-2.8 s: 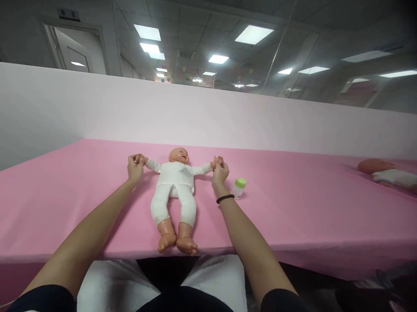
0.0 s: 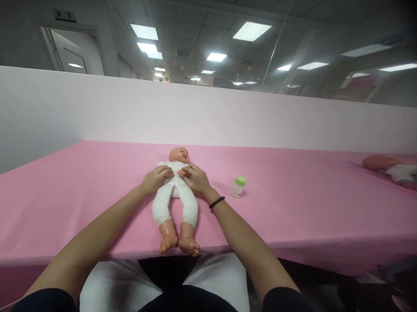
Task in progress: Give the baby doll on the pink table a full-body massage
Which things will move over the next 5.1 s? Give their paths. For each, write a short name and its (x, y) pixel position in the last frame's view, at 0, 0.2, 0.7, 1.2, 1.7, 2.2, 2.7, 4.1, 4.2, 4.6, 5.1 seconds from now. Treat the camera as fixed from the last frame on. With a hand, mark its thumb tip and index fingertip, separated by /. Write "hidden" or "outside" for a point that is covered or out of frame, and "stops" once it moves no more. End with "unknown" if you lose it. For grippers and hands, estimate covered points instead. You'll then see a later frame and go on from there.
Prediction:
small bottle with green cap: (238, 187) (238, 187) (238, 187) (238, 187) (238, 187) (249, 185) stops
left hand: (168, 175)/(172, 173) (153, 163)/(151, 158) (135, 170)/(133, 166) (136, 171)/(133, 167) (135, 167)/(135, 167) (134, 170)/(136, 168) stops
right hand: (184, 175)/(181, 171) (201, 160)/(203, 157) (223, 171)/(224, 169) (223, 171)/(223, 170) (220, 168)/(221, 169) (218, 170)/(217, 171) stops

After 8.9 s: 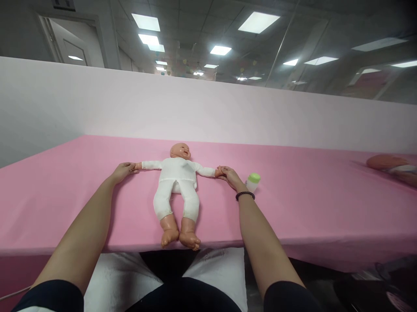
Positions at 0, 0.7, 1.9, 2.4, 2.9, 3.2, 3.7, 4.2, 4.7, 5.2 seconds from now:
right hand: (219, 168)/(218, 169) (219, 171)/(219, 169) (215, 162)/(217, 161) (203, 147)/(205, 152) (202, 156)/(203, 160) (203, 157)/(204, 161) (208, 165)/(212, 163) (211, 190)/(214, 186) (203, 149)/(204, 151) (199, 158)/(200, 159)

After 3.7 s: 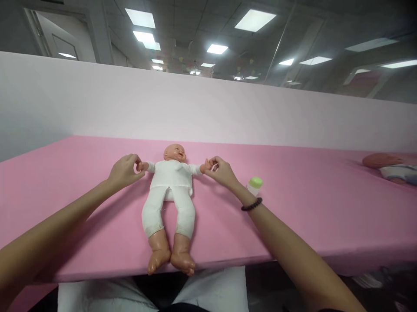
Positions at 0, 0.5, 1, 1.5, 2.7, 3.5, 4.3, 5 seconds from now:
left hand: (144, 168)/(140, 166) (145, 187)/(142, 189) (151, 148)/(146, 145) (160, 159)/(156, 158) (144, 190)/(143, 192) (153, 153)/(153, 153) (150, 154)/(149, 144) (144, 192)/(143, 188)
right hand: (204, 169)/(209, 166) (208, 195)/(211, 191) (199, 150)/(201, 152) (195, 160)/(196, 161) (210, 194)/(211, 190) (198, 154)/(197, 156) (206, 157)/(207, 149) (210, 192)/(209, 189)

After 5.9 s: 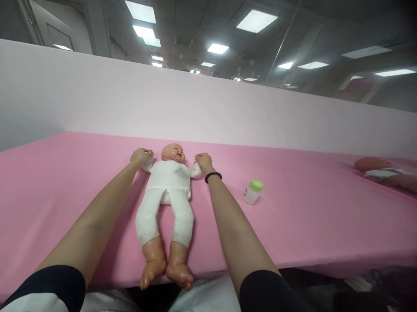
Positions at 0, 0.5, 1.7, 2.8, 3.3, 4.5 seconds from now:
left hand: (152, 154)/(149, 153) (152, 158)/(151, 161) (120, 170)/(117, 174) unknown
right hand: (197, 158)/(194, 161) (199, 163)/(197, 165) (221, 176)/(221, 175) (213, 173)/(219, 179) (213, 172)/(218, 179) (214, 158)/(218, 156)

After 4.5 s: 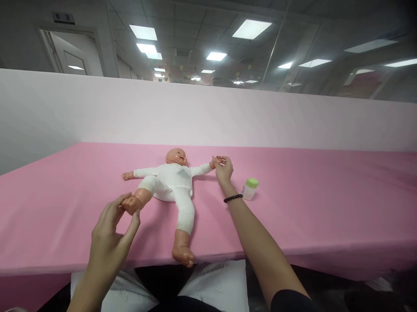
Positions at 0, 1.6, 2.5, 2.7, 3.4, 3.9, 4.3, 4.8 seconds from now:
left hand: (138, 212)/(133, 197) (139, 249)/(133, 236) (163, 186)/(164, 178) (157, 193)/(155, 183) (137, 251)/(130, 238) (160, 190)/(158, 187) (166, 189)/(165, 187) (138, 239)/(134, 226)

